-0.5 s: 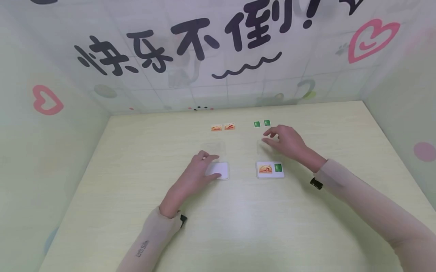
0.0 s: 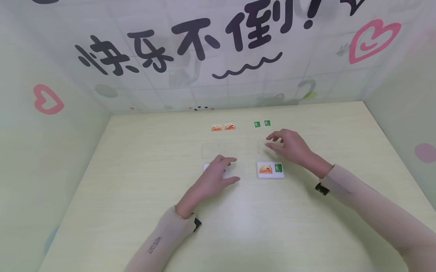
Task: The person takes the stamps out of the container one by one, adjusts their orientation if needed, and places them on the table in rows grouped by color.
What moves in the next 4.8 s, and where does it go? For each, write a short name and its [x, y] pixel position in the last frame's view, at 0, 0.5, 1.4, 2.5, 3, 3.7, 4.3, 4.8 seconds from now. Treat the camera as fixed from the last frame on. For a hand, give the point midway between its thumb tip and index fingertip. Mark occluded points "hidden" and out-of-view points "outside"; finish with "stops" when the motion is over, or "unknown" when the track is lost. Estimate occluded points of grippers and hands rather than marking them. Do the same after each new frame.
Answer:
orange stamp: [266, 169] [266, 169] [266, 169] [265, 169] [266, 168] [268, 163] [268, 159] [263, 152]
left hand: [231, 170] [244, 169] [250, 169] stops
right hand: [261, 143] [263, 148] [263, 165] [264, 170] [264, 169] [267, 164] [267, 159] [263, 153]

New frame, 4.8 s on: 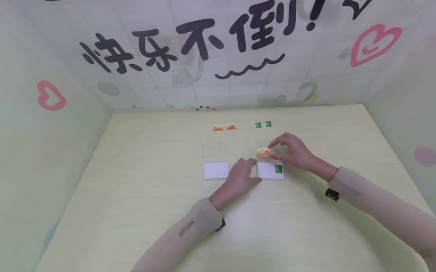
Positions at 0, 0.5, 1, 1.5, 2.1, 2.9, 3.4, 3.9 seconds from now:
orange stamp: [264, 153] [258, 145] [252, 140] [246, 135] [239, 128] [230, 124] [224, 123] [217, 124]
right hand: [264, 153] [257, 146] [251, 140] [244, 135] [237, 128] [227, 124] [221, 123] [214, 123]

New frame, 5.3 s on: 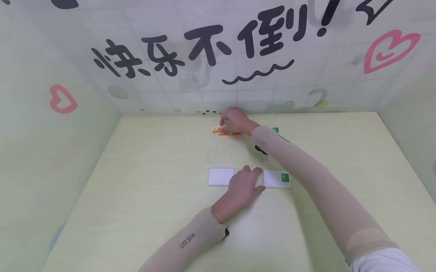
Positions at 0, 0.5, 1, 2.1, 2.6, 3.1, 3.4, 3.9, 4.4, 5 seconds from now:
right hand: [215, 129] [215, 129] [214, 128] [209, 130] [210, 130] [209, 129] [210, 128] [213, 125] [219, 126] [230, 128]

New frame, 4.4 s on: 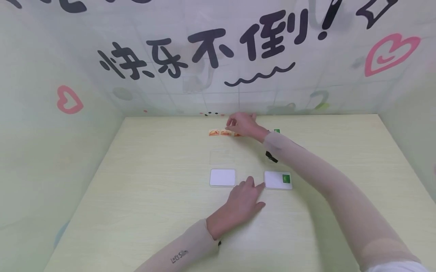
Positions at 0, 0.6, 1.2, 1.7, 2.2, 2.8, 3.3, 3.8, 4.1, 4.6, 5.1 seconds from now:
right hand: [221, 128] [232, 130] [249, 138] [262, 148] [274, 163] [280, 178] stops

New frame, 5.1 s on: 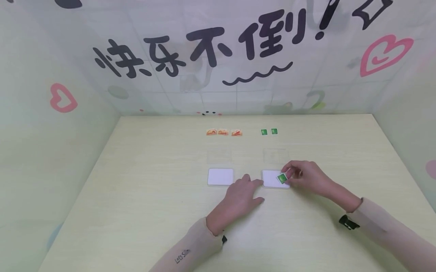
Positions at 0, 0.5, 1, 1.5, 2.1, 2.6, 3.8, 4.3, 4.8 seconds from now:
green stamp: [282, 178] [284, 175] [284, 170] [282, 163] [276, 152] [268, 143] [258, 131] [256, 131] [254, 131]
right hand: [278, 178] [279, 175] [278, 169] [277, 162] [270, 151] [263, 142] [251, 130] stops

